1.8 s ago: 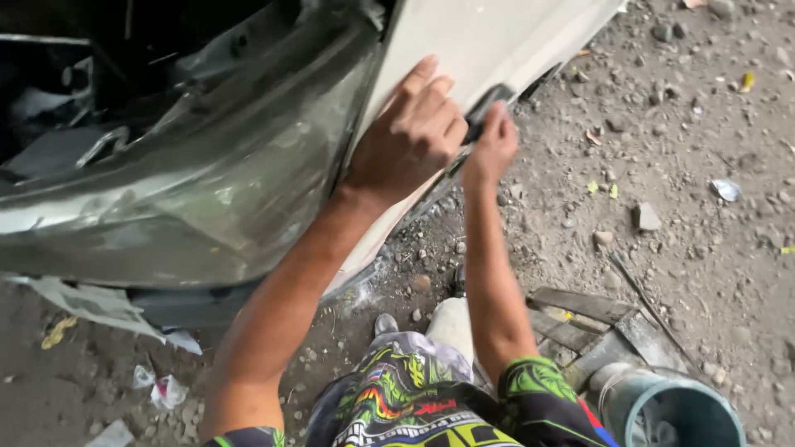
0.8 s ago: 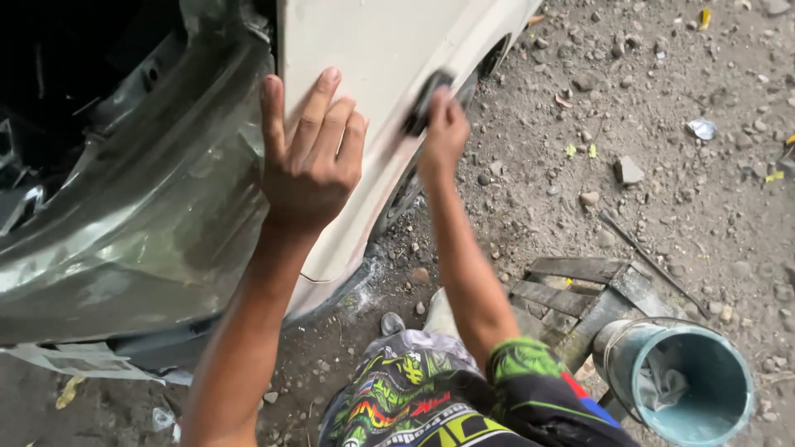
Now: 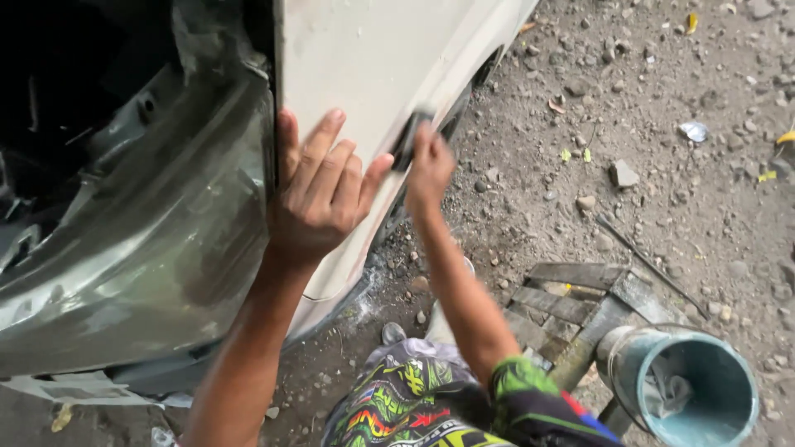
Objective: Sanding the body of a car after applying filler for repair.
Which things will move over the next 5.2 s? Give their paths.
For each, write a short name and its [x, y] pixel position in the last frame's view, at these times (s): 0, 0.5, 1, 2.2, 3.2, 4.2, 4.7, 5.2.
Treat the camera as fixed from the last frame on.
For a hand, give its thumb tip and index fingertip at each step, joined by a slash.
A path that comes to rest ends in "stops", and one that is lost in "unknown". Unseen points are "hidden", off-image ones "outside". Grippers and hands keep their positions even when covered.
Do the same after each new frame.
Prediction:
black sanding block wrapped in sandpaper: [411, 139] [405, 144] [459, 123] [406, 145] [429, 103] [460, 170] [461, 166] [426, 194]
left hand: [376, 154]/[353, 152] [372, 149]/[348, 156] [370, 147]/[346, 155] [378, 147]/[349, 156] [376, 143]/[351, 156] [458, 197]/[451, 142] [464, 189]/[459, 153] [407, 180]/[404, 165]
right hand: [427, 124]/[410, 137] [417, 135]/[405, 138] [479, 106]/[464, 112] [429, 122]/[414, 128] [437, 107]/[422, 116] [489, 147]/[451, 142] [495, 147]/[461, 141] [441, 179]/[425, 169]

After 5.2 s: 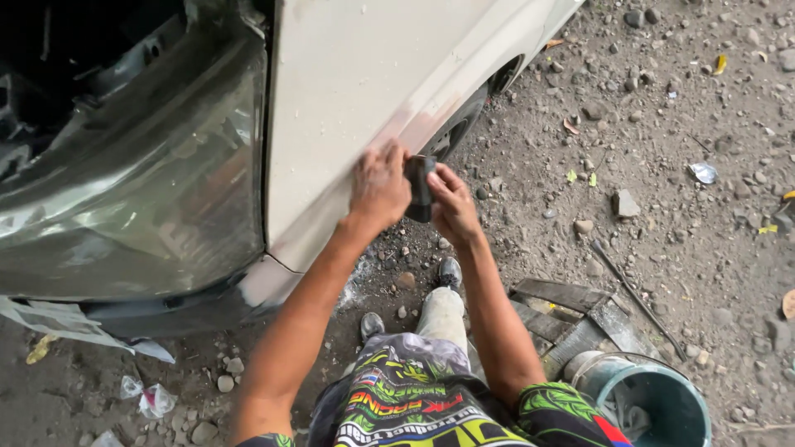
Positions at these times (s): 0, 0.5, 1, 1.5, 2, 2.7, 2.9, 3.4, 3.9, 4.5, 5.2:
black sanding block wrapped in sandpaper: [420, 187] [397, 146] [444, 107] [402, 151] [429, 113] [395, 146] [423, 115] [405, 136] [395, 140] [401, 145] [418, 122]
left hand: [403, 171]/[404, 156] [346, 86]/[327, 72] [351, 88]/[346, 64] [347, 75]/[344, 22] [350, 66]/[337, 26] [355, 57]/[336, 28] [353, 56]/[334, 34] [356, 55]/[340, 36] [354, 53]/[334, 36] [358, 53]/[337, 34] [360, 58]/[341, 43]
right hand: [435, 175]/[423, 163] [416, 128]/[412, 130] [455, 103]/[435, 115] [425, 131]/[406, 138] [439, 112]/[421, 122] [420, 125]/[410, 128] [428, 116]/[411, 131] [419, 121]/[407, 121] [413, 122]/[403, 122] [426, 126]/[407, 123] [430, 112]/[421, 118]

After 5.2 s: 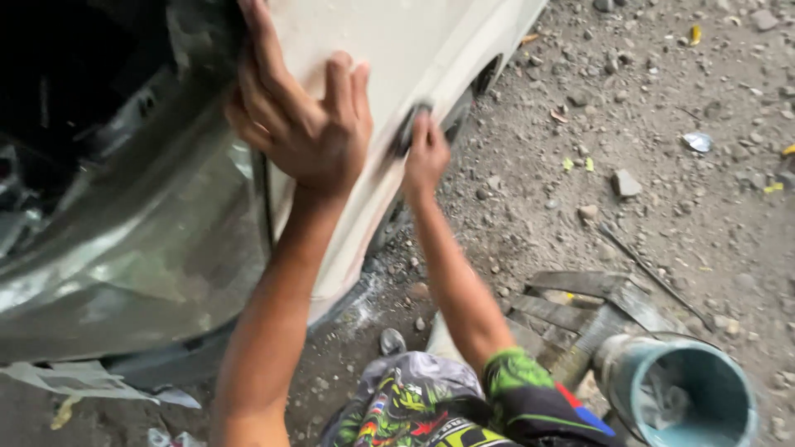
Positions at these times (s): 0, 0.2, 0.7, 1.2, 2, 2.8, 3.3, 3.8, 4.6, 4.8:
black sanding block wrapped in sandpaper: [411, 129] [485, 147] [664, 399] [711, 404] [412, 115] [402, 145] [422, 110] [421, 121] [399, 159] [442, 109]
left hand: [350, 73]/[331, 61] [425, 105]/[411, 85] [656, 381]/[691, 362] [636, 321]/[644, 300] [315, 87]/[294, 40] [330, 64]/[318, 45] [336, 71]/[317, 52] [339, 65]/[324, 58] [342, 70]/[329, 56] [343, 73]/[328, 60]
right hand: [422, 117]/[413, 125] [509, 136]/[491, 130] [676, 394]/[681, 403] [691, 375]/[709, 380] [421, 108]/[411, 121] [416, 124]/[405, 128] [417, 102]/[424, 99] [420, 123]/[412, 126] [405, 140]/[404, 137] [448, 104]/[433, 112]

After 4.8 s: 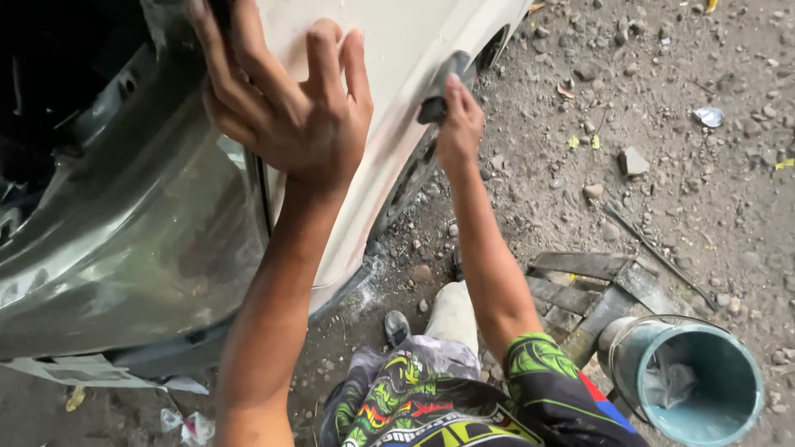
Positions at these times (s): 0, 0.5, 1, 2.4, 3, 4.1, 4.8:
black sanding block wrapped in sandpaper: [443, 88] [423, 94] [399, 148] [431, 94] [426, 101] [397, 142] [428, 95]
left hand: [336, 52]/[319, 38] [358, 69]/[328, 38] [377, 74]/[384, 58] [388, 94]/[394, 77] [364, 196]/[366, 181] [367, 200]/[370, 197] [366, 199]/[370, 199]
right hand: [449, 83]/[433, 91] [418, 98]/[407, 101] [396, 136]/[406, 118] [440, 90]/[424, 100] [422, 109]/[409, 116] [408, 127]/[397, 130] [433, 92]/[420, 101]

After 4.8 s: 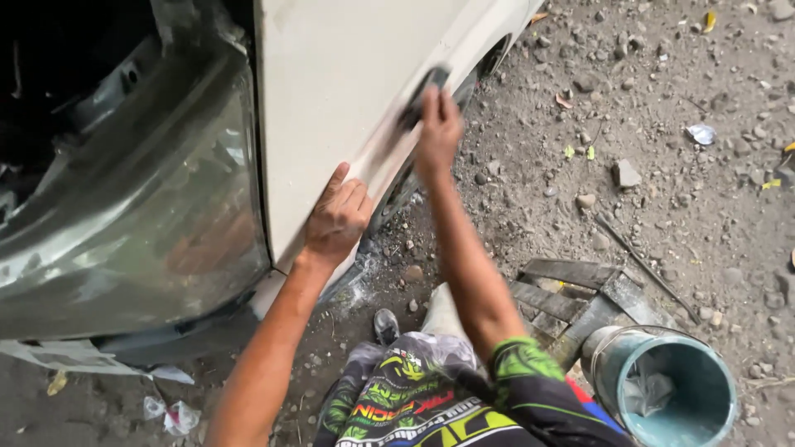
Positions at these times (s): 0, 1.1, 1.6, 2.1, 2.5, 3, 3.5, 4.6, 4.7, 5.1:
black sanding block wrapped in sandpaper: [424, 98] [375, 238] [401, 131] [409, 117] [429, 107] [399, 134] [410, 121] [416, 193] [415, 199] [416, 205]
left hand: [358, 199]/[362, 199] [359, 196]/[363, 197] [358, 200]/[363, 198] [356, 201]/[362, 198] [355, 196]/[362, 195] [357, 195]/[360, 194] [359, 194]/[362, 192] [406, 181]/[387, 165] [400, 184]/[392, 171] [367, 188]/[384, 181]
right hand: [429, 96]/[416, 104] [378, 245]/[379, 182] [417, 112]/[409, 113] [424, 104]/[406, 107] [433, 95]/[449, 84] [411, 107]/[423, 103] [413, 108]/[426, 103] [409, 194]/[424, 166] [398, 214]/[417, 175] [447, 206]/[429, 190]

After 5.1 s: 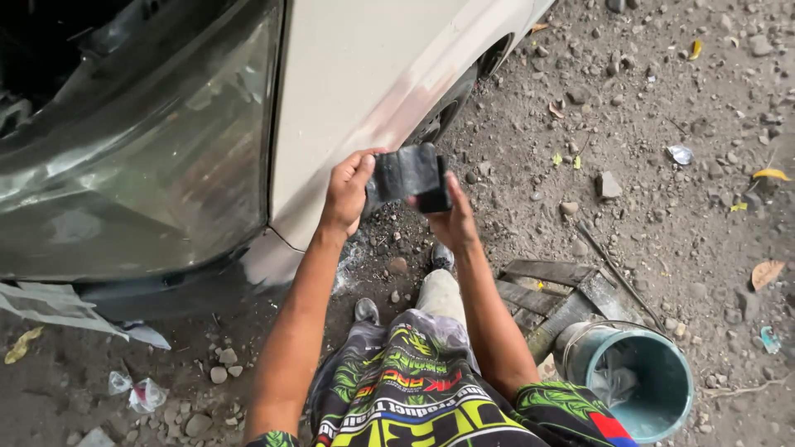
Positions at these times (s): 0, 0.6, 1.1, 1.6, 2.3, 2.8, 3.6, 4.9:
black sanding block wrapped in sandpaper: [417, 178] [418, 178] [422, 180] [402, 120] [423, 93] [429, 88] [416, 106] [411, 117]
left hand: [371, 155]/[388, 151] [404, 174]/[391, 147] [409, 167]/[403, 150] [377, 149]/[382, 133] [372, 163]/[382, 142] [376, 158]/[382, 142] stops
right hand: [447, 180]/[431, 165] [448, 168]/[418, 163] [441, 172]/[425, 155] [410, 97]/[425, 94] [424, 89]/[433, 89] [429, 81]/[435, 85] [418, 91]/[426, 92] [412, 98]/[426, 100]

